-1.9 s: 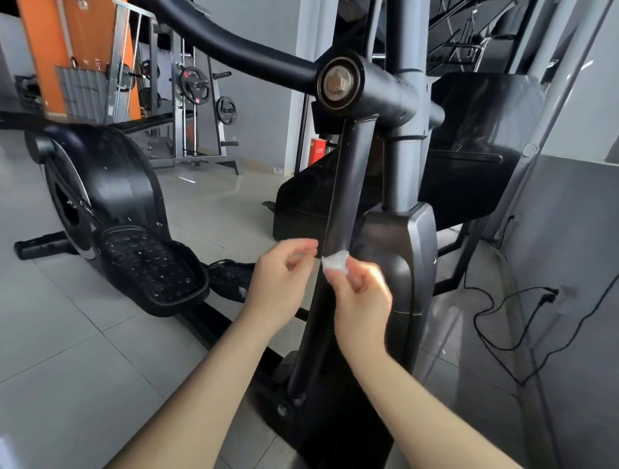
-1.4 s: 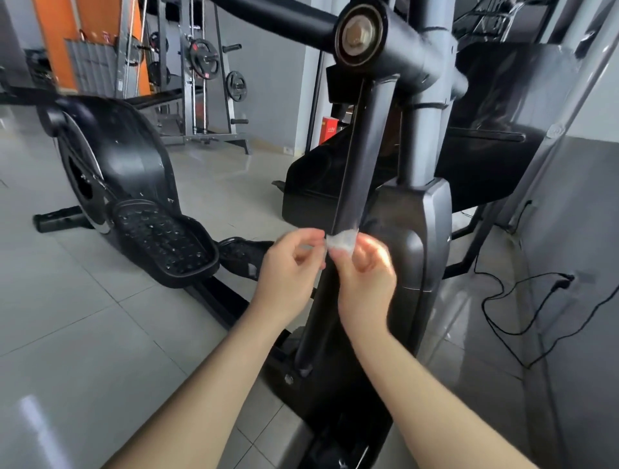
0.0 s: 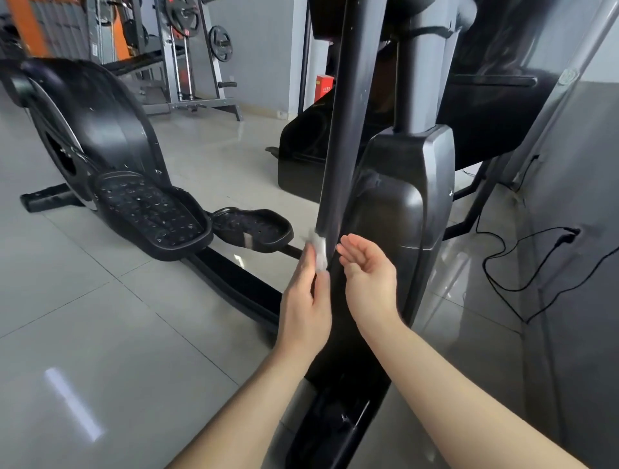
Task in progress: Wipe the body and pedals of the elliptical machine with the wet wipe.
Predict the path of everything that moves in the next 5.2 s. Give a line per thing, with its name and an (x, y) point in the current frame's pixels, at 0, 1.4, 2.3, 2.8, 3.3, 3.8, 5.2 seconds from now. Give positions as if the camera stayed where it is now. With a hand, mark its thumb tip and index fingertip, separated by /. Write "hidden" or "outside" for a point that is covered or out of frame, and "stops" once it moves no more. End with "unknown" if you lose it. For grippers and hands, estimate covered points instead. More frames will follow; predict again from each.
small white wet wipe: (318, 249) (307, 316) (318, 308) (419, 253) (457, 198) (461, 146) (463, 184)
left hand: (321, 268)/(312, 238) (311, 317)/(302, 322) (290, 309)/(293, 288) (395, 248)/(399, 229) (425, 179)/(419, 144) (416, 151)/(415, 140) (422, 153)/(419, 132)
right hand: (350, 267)/(348, 237) (341, 315)/(337, 298) (317, 322)/(312, 336) (429, 243)/(411, 252) (435, 213)/(440, 187) (449, 167)/(454, 140) (455, 198)/(454, 186)

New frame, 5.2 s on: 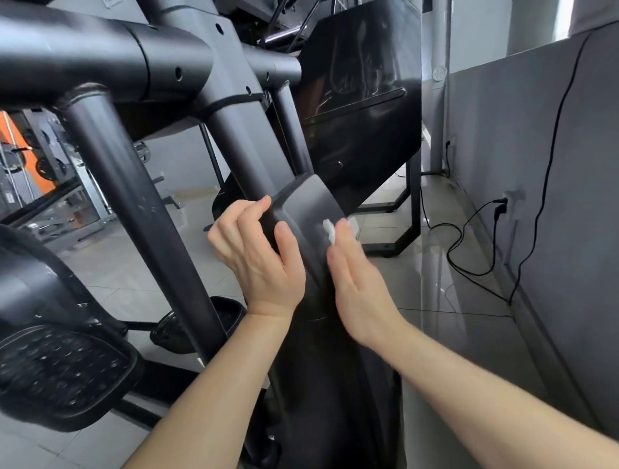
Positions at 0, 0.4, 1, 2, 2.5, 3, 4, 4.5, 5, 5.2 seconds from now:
small white wet wipe: (339, 229) (343, 217) (339, 237) (328, 223) (347, 229) (337, 213) (373, 324) (372, 330) (370, 312) (372, 313)
left hand: (274, 220)/(267, 198) (276, 220)/(266, 198) (276, 222)/(265, 199) (292, 227)/(264, 204) (292, 228)/(264, 205) (289, 228)/(262, 204) (304, 291)/(322, 263) (334, 319)/(334, 282) stops
right hand: (334, 250)/(336, 233) (346, 227)/(337, 238) (334, 259)/(338, 252) (334, 224)/(331, 235) (347, 224)/(344, 236) (343, 213)/(334, 213) (356, 340)/(363, 306) (354, 353)/(369, 318) (356, 330)/(361, 305) (364, 328)/(364, 304)

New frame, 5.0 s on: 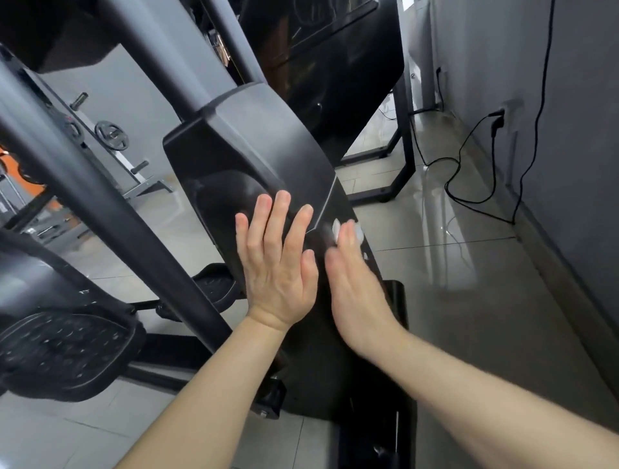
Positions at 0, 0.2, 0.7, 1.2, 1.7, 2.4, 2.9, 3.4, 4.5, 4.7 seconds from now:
small white wet wipe: (346, 231) (350, 234) (363, 243) (362, 248) (342, 280) (314, 257) (362, 276) (363, 260) (373, 271) (360, 245)
left hand: (301, 242)/(298, 202) (302, 243)/(299, 203) (300, 246)/(298, 205) (312, 275)/(299, 227) (271, 288)/(285, 236) (269, 288)/(277, 243) (318, 291)/(342, 259) (335, 247)/(340, 236) (339, 244)/(342, 247) (340, 243)/(342, 246)
right hand: (331, 250)/(338, 228) (341, 248)/(342, 227) (354, 250)/(357, 230) (350, 261)/(354, 235) (325, 322)/(335, 273) (307, 299)/(322, 252) (361, 300)/(362, 266) (376, 267)/(367, 271) (376, 265)/(371, 267) (364, 237)/(362, 234)

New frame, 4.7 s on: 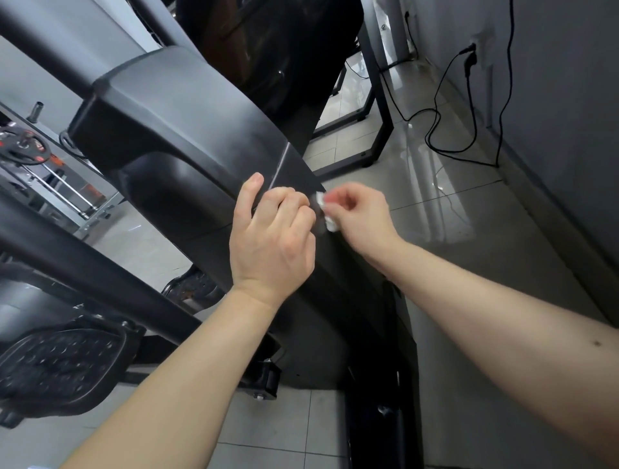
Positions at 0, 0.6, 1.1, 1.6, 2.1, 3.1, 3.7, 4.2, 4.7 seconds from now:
small white wet wipe: (326, 213) (332, 222) (337, 219) (340, 227) (327, 213) (374, 297) (379, 306) (379, 272) (387, 331)
left hand: (294, 214)/(300, 217) (294, 213)/(303, 221) (293, 213)/(305, 222) (291, 216)/(304, 226) (293, 216)/(304, 226) (317, 275)/(328, 269) (352, 303)/(354, 302) (357, 312)/(358, 311) (376, 336)/(370, 330)
right hand: (329, 204)/(326, 201) (335, 215)/(332, 212) (338, 216)/(338, 212) (343, 222)/(342, 221) (330, 220)/(323, 203) (378, 304)/(376, 297) (384, 324)/(377, 308) (391, 305)/(382, 276) (404, 389)/(393, 334)

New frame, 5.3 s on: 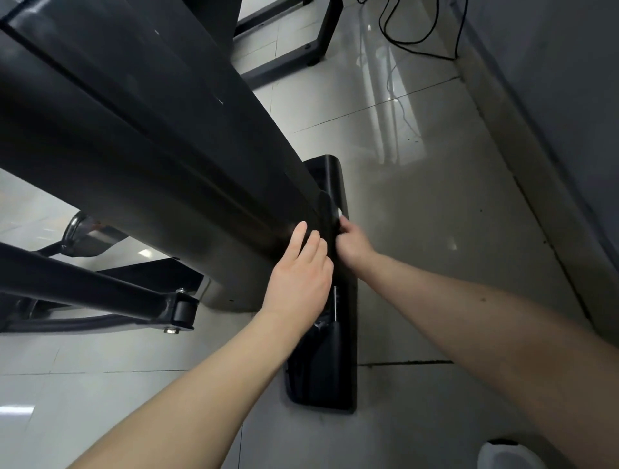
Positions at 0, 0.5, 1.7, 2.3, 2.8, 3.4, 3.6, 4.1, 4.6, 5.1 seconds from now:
small white wet wipe: (339, 214) (346, 253) (340, 319) (357, 320) (332, 368) (316, 355) (321, 310) (302, 321) (298, 322) (277, 331)
left hand: (321, 269)/(319, 247) (316, 322)/(324, 303) (297, 338)/(301, 332) (292, 349)/(294, 343) (288, 357)/(292, 352) (281, 361)/(288, 357) (276, 364)/(282, 360) (274, 363)/(277, 363) (267, 360)/(270, 359) (268, 358)/(271, 359)
right hand: (340, 244)/(328, 223) (349, 277)/(342, 256) (349, 327)/(343, 333) (361, 328)/(352, 323) (335, 362)/(340, 363) (330, 363)/(320, 366) (335, 315)/(325, 317) (319, 362)/(313, 322) (309, 369)/(305, 319) (284, 381)/(282, 325)

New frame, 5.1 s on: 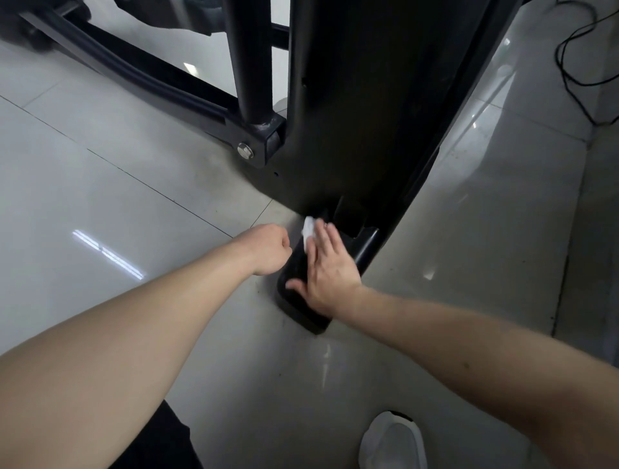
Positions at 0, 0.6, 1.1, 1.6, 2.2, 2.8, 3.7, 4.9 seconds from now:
small white wet wipe: (309, 231) (284, 284) (303, 296) (326, 249) (347, 240) (326, 237) hidden (336, 262)
left hand: (286, 247)/(287, 250) (265, 251)/(274, 250) (281, 254)/(287, 257) (280, 259)/(284, 261) (285, 258)/(287, 260) (275, 259)/(277, 260) (256, 252)/(257, 254) (265, 256)/(266, 254)
right hand: (289, 275)/(313, 230) (294, 328)/(293, 285) (319, 313)/(309, 307) (335, 271)/(340, 241) (337, 281)/(345, 247) (317, 281)/(325, 245) (279, 263)/(298, 239) (333, 297)/(336, 266)

